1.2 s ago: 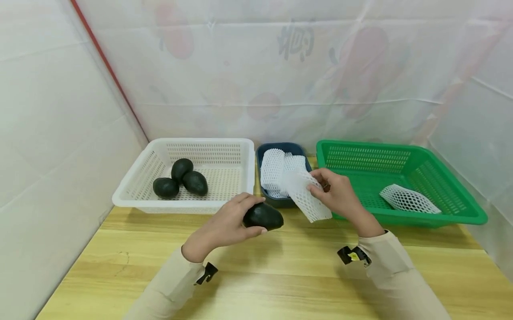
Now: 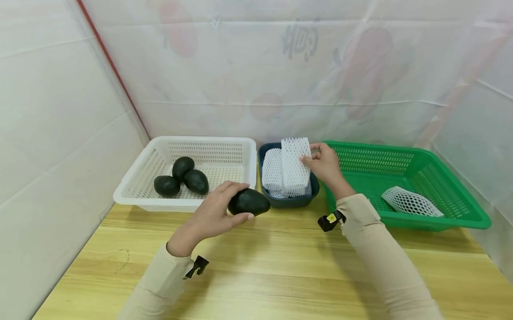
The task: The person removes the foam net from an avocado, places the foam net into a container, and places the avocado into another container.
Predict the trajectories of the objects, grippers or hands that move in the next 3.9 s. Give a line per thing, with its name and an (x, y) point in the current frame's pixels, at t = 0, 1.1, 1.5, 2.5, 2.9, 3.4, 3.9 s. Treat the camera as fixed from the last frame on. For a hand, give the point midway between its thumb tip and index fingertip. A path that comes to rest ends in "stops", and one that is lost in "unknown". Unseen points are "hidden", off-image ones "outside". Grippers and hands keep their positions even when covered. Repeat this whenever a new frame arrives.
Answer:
dark green avocado: (249, 203) (240, 192) (234, 187) (222, 190) (218, 190) (227, 194) (227, 194)
left hand: (254, 202) (244, 193) (237, 188) (222, 182) (222, 182) (239, 187) (252, 191)
right hand: (309, 151) (296, 163) (287, 171) (266, 187) (267, 189) (282, 190) (299, 191)

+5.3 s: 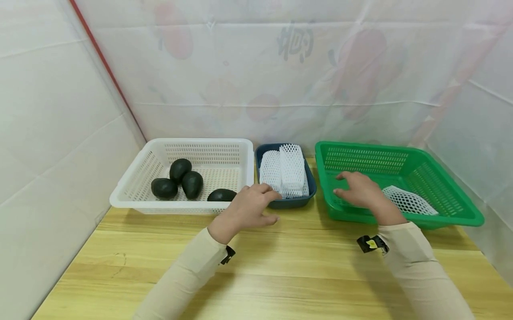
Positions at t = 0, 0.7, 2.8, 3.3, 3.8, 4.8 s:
dark green avocado: (411, 204) (411, 204) hidden (407, 195) (399, 187) (382, 192)
white foam net: (410, 202) (410, 202) hidden (397, 192) (391, 184) (375, 188)
left hand: (284, 210) (297, 220) (318, 239) (318, 229) (311, 224) (286, 231)
right hand: (340, 186) (365, 194) unknown

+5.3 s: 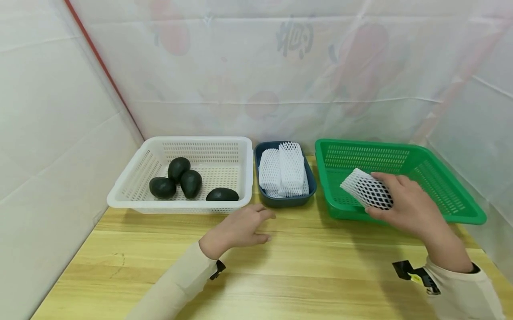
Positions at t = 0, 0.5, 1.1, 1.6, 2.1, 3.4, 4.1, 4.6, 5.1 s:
dark green avocado: (376, 194) (361, 201) (339, 212) (325, 214) (315, 214) (293, 221) stops
white foam net: (368, 190) (352, 198) (330, 207) (318, 209) (307, 210) (286, 220) (284, 220) (286, 221) (288, 221)
left hand: (276, 231) (269, 233) (258, 236) (252, 234) (246, 233) (231, 230) (225, 228) (231, 231) (247, 232)
right hand: (377, 193) (360, 202) (337, 211) (325, 213) (314, 215) (291, 223) (290, 223) (295, 224) (304, 223)

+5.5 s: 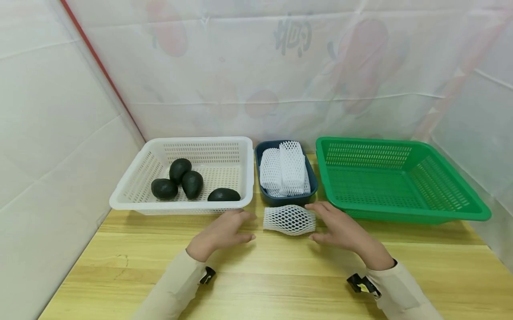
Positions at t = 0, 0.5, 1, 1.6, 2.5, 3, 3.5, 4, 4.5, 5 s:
white foam net: (289, 220) (289, 220) (289, 220) (294, 222) stops
left hand: (258, 229) (265, 225) (263, 223) (269, 223) (277, 226) (277, 226) (276, 224) (278, 225) stops
right hand: (313, 223) (318, 226) (316, 224) (315, 222) (313, 223) (315, 224) (320, 223) (325, 223) (322, 222) (308, 225)

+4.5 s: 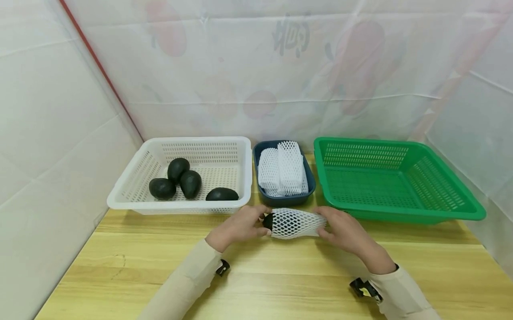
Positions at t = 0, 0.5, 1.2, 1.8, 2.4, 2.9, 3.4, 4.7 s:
dark green avocado: (283, 222) (284, 223) (283, 224) (279, 225) (278, 225) (280, 224) (280, 225) (261, 231)
white foam net: (297, 223) (294, 224) (294, 225) (300, 227) (301, 226) (298, 225) (294, 226) (309, 223)
left hand: (275, 225) (278, 224) (278, 226) (274, 227) (276, 226) (282, 225) (284, 227) (266, 234)
right hand: (320, 222) (305, 225) (308, 224) (315, 224) (316, 223) (307, 224) (301, 226) (319, 220)

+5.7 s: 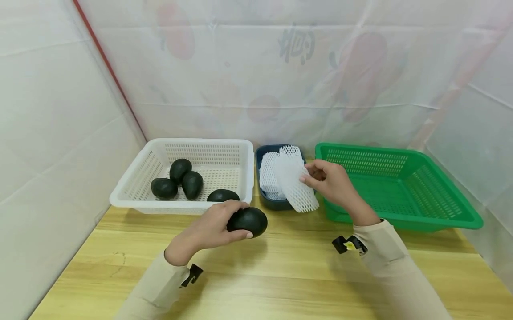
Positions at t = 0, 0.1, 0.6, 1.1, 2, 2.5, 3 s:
dark green avocado: (247, 221) (247, 220) (239, 207) (237, 201) (230, 196) (221, 192) hidden
white foam net: (297, 184) (294, 180) (282, 165) (279, 161) (258, 161) stops
left hand: (253, 224) (253, 223) (244, 208) (241, 202) (233, 197) (225, 193) unknown
right hand: (307, 175) (306, 171) (295, 156) (298, 150) (298, 161) (291, 175) unknown

